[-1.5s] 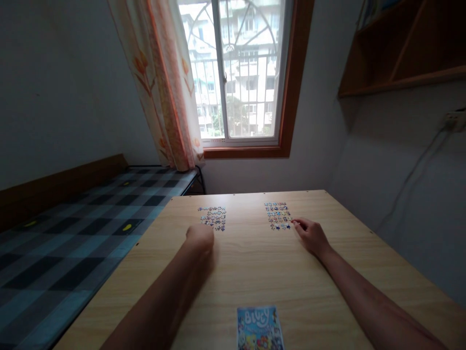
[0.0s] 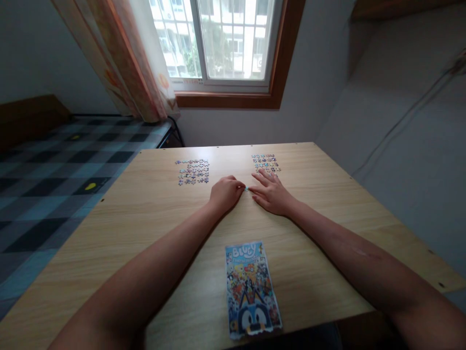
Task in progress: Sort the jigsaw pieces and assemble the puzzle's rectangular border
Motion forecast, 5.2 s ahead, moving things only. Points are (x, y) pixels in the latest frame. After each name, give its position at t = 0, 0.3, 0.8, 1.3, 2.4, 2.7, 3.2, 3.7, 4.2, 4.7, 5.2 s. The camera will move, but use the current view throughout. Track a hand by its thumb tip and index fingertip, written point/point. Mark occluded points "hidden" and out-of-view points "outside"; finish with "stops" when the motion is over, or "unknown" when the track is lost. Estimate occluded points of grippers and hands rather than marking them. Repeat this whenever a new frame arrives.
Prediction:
left hand: (243, 187)/(245, 188) (242, 189)/(244, 189) (241, 189)/(243, 189) (240, 192)/(244, 193) (237, 191)/(243, 192) (237, 191)/(242, 192) (239, 191)/(242, 194) (240, 191)/(244, 194) (229, 178)/(232, 178) (193, 163)/(191, 164) (196, 167)/(194, 168)

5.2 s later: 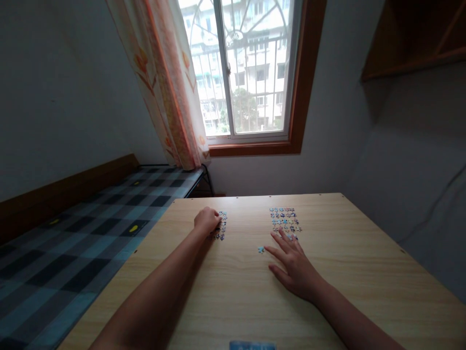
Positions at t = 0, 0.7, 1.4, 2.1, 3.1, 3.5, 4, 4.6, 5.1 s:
pale blue patterned jigsaw piece: hidden (221, 214) (215, 203) (260, 249) (262, 252) (262, 252) (263, 252) (260, 252) (259, 253)
left hand: (219, 218)/(218, 218) (220, 218)/(220, 218) (217, 203)/(214, 205) (256, 251)/(260, 249) (258, 253)/(262, 253) (259, 252)/(261, 256) (259, 252)/(260, 255) (257, 251)/(260, 252) (252, 251)/(260, 249)
right hand: (272, 265)/(264, 249) (272, 266)/(263, 252) (271, 266)/(264, 253) (278, 258)/(265, 246) (271, 254)/(264, 250) (275, 254)/(263, 249) (272, 253)/(263, 248) (273, 256)/(260, 250) (279, 252)/(267, 246)

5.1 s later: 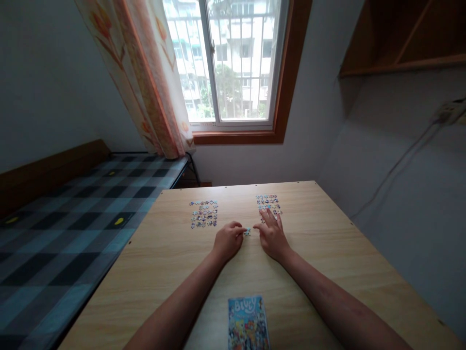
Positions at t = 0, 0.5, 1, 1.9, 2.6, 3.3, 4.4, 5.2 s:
whitish multicolored jigsaw piece: hidden hidden hidden hidden (176, 229) (233, 247) (246, 244) (247, 241)
left hand: (241, 234)/(248, 231) (247, 235)/(252, 233) (246, 236)/(251, 235) (195, 220)/(199, 216) (176, 230)/(173, 234) (230, 246)/(232, 248) (244, 243)/(246, 245) (245, 246)/(247, 240)

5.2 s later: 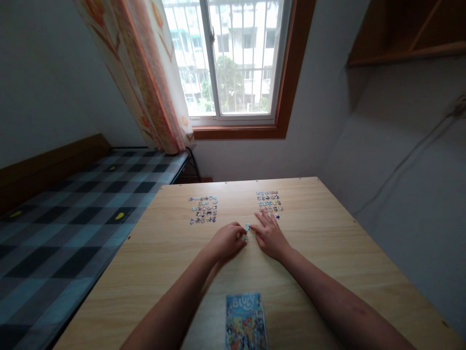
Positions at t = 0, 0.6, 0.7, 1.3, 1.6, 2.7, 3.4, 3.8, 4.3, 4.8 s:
left hand: (243, 243)/(246, 237) (243, 239)/(245, 241) (246, 237)/(248, 237) (248, 234)/(250, 232) (249, 235)/(250, 234) (243, 231)/(249, 228) (247, 231)/(252, 228) (241, 233)/(249, 231) (236, 239)/(243, 241) (242, 252)/(244, 254)
right hand: (258, 234)/(249, 228) (258, 234)/(249, 228) (258, 234)/(249, 228) (258, 233)/(248, 227) (258, 233)/(249, 227) (265, 228)/(257, 225) (265, 231)/(258, 230) (267, 230)/(259, 229) (273, 234)/(270, 240) (271, 239)/(270, 244)

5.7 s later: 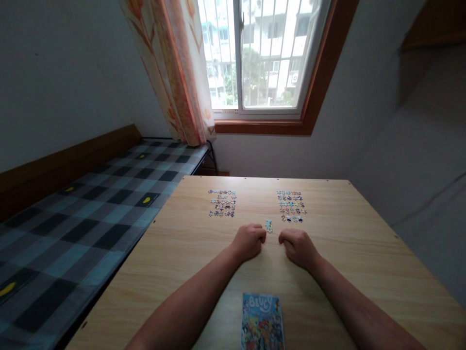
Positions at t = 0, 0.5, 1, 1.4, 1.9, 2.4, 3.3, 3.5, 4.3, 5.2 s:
blue and dark patterned jigsaw piece: hidden hidden hidden hidden hidden (257, 228) (258, 227) (260, 229) (270, 232) (271, 232)
left hand: (257, 240)/(262, 245) (256, 235)/(261, 240) (245, 219)/(237, 204) (244, 218)/(235, 206) (245, 218)/(240, 207) (250, 218)/(253, 216) (257, 228)/(256, 229) (258, 228)/(258, 229) (268, 232)/(270, 232) (269, 233)/(269, 235)
right hand: (287, 241)/(282, 247) (285, 236)/(280, 243) (287, 231)/(282, 237) (286, 232)/(282, 238) (286, 232)/(281, 238) (286, 232)/(280, 237) (281, 237)/(269, 227) stops

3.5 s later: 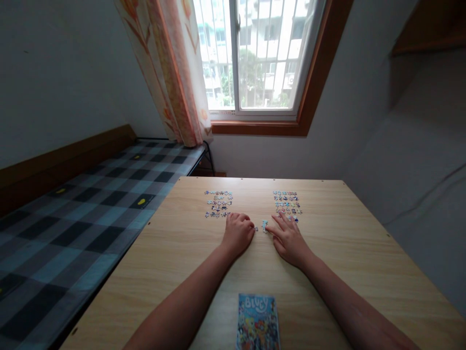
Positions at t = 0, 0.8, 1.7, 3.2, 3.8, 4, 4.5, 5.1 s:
blue and dark patterned jigsaw piece: (256, 229) (266, 233) (268, 233) (266, 229) stops
dark purple-blue jigsaw piece: hidden hidden hidden hidden (212, 214) (212, 214) (224, 221) (264, 233)
left hand: (254, 229)/(255, 230) (264, 233)/(266, 233) (265, 233)/(265, 236) (222, 212)/(224, 211) (211, 214)/(214, 213) (210, 216)/(213, 215) (224, 223)/(223, 223) (266, 234)/(265, 231)

